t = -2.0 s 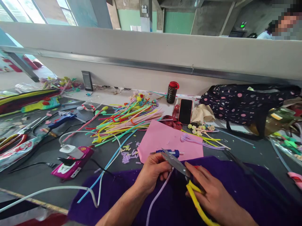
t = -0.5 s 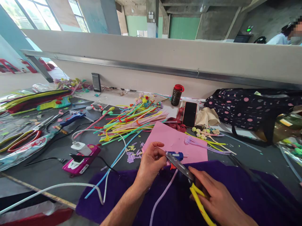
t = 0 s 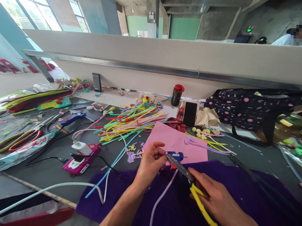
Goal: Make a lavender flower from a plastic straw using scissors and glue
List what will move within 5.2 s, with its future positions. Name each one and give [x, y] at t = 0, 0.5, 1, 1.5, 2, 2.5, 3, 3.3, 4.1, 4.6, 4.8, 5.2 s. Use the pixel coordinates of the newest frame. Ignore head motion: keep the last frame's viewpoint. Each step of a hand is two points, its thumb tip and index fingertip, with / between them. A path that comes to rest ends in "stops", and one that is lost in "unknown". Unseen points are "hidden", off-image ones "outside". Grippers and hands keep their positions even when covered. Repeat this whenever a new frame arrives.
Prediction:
small lavender straw piece: [166, 154] [167, 152] [166, 153] [169, 154] [172, 158] [172, 159] [173, 162] [174, 162] [175, 163] [175, 162] [175, 160] [175, 159]
left hand: [169, 157]/[165, 147] [167, 152]/[168, 158] [166, 154]/[169, 161] [168, 154]/[167, 157] [175, 158]/[174, 163] [176, 160]/[176, 163] [178, 161]/[178, 163] [178, 161]/[177, 165] [179, 162]/[178, 165] [179, 162]/[177, 165] [178, 160]/[175, 163] [175, 159]/[173, 163]
right hand: [195, 194]/[187, 170] [195, 196]/[186, 172] [195, 197]/[187, 173] [194, 196]/[189, 169] [193, 189]/[189, 166] [191, 192]/[190, 166] [190, 192]/[189, 165] [191, 190]/[189, 164] [191, 189]/[191, 164] [194, 190]/[191, 165] [194, 189]/[189, 165] [195, 197]/[189, 168]

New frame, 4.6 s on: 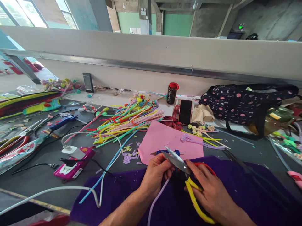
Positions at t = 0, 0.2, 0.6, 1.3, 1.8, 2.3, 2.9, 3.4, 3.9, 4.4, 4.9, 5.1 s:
yellow and red handled scissors: [189, 176] [189, 178] [191, 178] [200, 170] [207, 167] [201, 171] [195, 174] [194, 176] [192, 177] [195, 169] [187, 166] [186, 164]
small lavender straw piece: [170, 161] [170, 159] [170, 157] [173, 152] [166, 141] hidden hidden hidden hidden hidden hidden hidden
small lavender straw piece: hidden hidden hidden hidden hidden hidden hidden hidden [137, 144] [183, 175] [181, 176] [179, 173]
left hand: [174, 160]/[173, 163] [173, 158]/[171, 162] [171, 157]/[169, 162] [172, 152]/[171, 156] [165, 140]/[164, 143] [147, 138]/[149, 140] [130, 145]/[134, 143] [138, 145]/[137, 145] [136, 145]/[137, 147] [182, 178]/[181, 177] [177, 180]/[181, 181] [175, 176]/[179, 178]
right hand: [191, 187]/[187, 162] [190, 186]/[185, 163] [191, 193]/[185, 166] [196, 177]/[194, 157] [203, 176]/[202, 155] [198, 180]/[196, 159] [193, 184]/[191, 162] [193, 186]/[191, 163] [192, 188]/[188, 165] [187, 181]/[186, 158] [179, 176]/[180, 159] [176, 173]/[177, 157]

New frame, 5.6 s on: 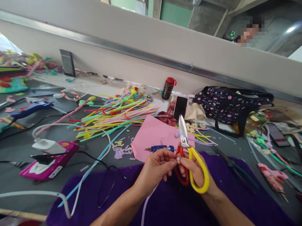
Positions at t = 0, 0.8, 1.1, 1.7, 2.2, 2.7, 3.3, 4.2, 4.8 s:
yellow and red handled scissors: [188, 154] [190, 156] [185, 170] [181, 172] [180, 170] [181, 169] [181, 170] [181, 172] [185, 172]
small lavender straw piece: [178, 159] [172, 157] [167, 155] [161, 150] [160, 152] [159, 151] [160, 152] [160, 156] [162, 153]
left hand: [176, 161]/[175, 158] [169, 154]/[167, 157] [166, 154]/[164, 155] [162, 149]/[159, 151] [163, 151]/[158, 149] [163, 151]/[158, 149] [164, 152]/[163, 155] [165, 154]/[165, 156] [164, 152]/[161, 157]
right hand: [180, 158]/[178, 152] [179, 159]/[181, 148] [180, 179]/[178, 158] [179, 183]/[177, 161] [178, 179]/[179, 158] [179, 177]/[179, 157] [179, 178]/[179, 158] [179, 180]/[178, 159] [181, 182]/[178, 160]

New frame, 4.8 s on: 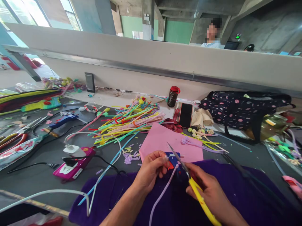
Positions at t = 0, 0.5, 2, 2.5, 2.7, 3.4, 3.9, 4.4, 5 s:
yellow and red handled scissors: [191, 179] [194, 175] [202, 184] [192, 179] [186, 180] stops
small lavender straw piece: [167, 158] [185, 182] [189, 192] [172, 160] [166, 160] stops
left hand: [168, 157]/[166, 162] [181, 185]/[185, 188] [189, 194]/[191, 196] [173, 161]/[170, 164] [169, 159]/[168, 163] stops
right hand: [187, 189]/[184, 167] [185, 181]/[185, 163] [189, 183]/[191, 170] [187, 188]/[188, 162] [183, 191]/[183, 164] [185, 186]/[185, 164] stops

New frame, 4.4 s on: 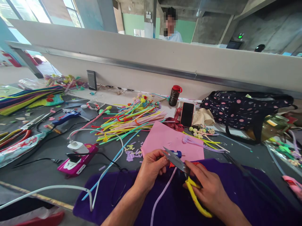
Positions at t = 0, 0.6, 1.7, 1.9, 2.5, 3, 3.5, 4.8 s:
yellow and red handled scissors: [190, 176] [188, 176] [189, 177] [189, 177] [188, 176] [192, 174] [188, 178] [201, 167]
small lavender straw piece: [168, 156] [167, 157] [167, 157] [167, 157] [168, 159] [168, 157] [167, 158] [169, 139]
left hand: [170, 156]/[169, 161] [169, 158]/[169, 160] [169, 158]/[169, 160] [169, 158]/[168, 160] [170, 160]/[170, 161] [169, 158]/[168, 160] [168, 159]/[168, 161] [167, 140]/[169, 141]
right hand: [187, 184]/[186, 163] [187, 185]/[185, 163] [188, 186]/[185, 163] [188, 186]/[185, 164] [188, 185]/[186, 162] [190, 184]/[187, 162] [188, 186]/[184, 165] [197, 174]/[198, 156]

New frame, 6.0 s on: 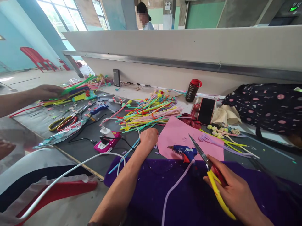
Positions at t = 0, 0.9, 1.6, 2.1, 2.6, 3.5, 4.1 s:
yellow and red handled scissors: [210, 169] [208, 171] [207, 170] [206, 170] [205, 171] [206, 170] [203, 170]
small lavender straw piece: hidden [170, 128] [174, 132] [178, 137] [180, 138] stops
left hand: [156, 136]/[158, 136] [168, 129]/[172, 127] [175, 134]/[176, 131] [180, 138]/[179, 130] [181, 138]/[180, 141] [179, 136]/[177, 132] [182, 140]/[181, 134]
right hand: [206, 178]/[208, 158] [205, 180]/[205, 160] [204, 177]/[205, 158] [204, 180]/[203, 158] [202, 180]/[202, 159] stops

